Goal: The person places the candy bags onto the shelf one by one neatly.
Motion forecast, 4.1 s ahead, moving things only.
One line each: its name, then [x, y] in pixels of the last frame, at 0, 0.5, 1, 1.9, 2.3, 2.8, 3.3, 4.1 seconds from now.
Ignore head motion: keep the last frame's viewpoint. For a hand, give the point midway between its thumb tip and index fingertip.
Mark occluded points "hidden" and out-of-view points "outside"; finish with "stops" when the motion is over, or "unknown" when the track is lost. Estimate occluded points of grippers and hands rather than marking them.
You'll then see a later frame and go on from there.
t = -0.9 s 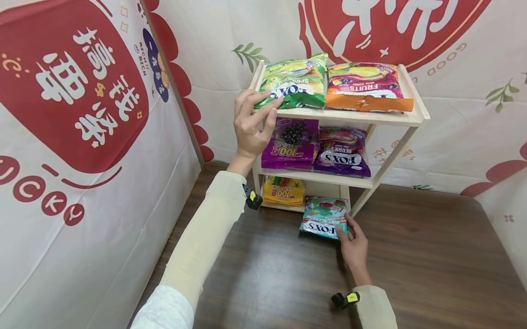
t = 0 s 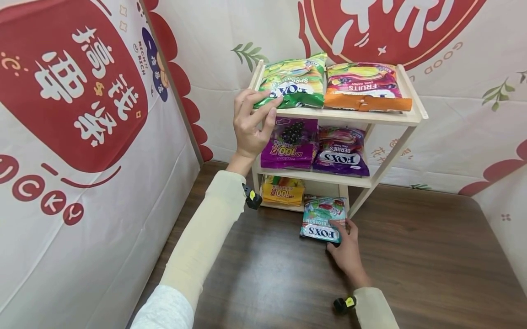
teal Fox's mint candy bag: [324, 218] [323, 217] [324, 212] [325, 208] [325, 208] [325, 207] [325, 201] hidden
right hand: [338, 232] [333, 232] [332, 224] [326, 226] [324, 230] [323, 230] [322, 222] unknown

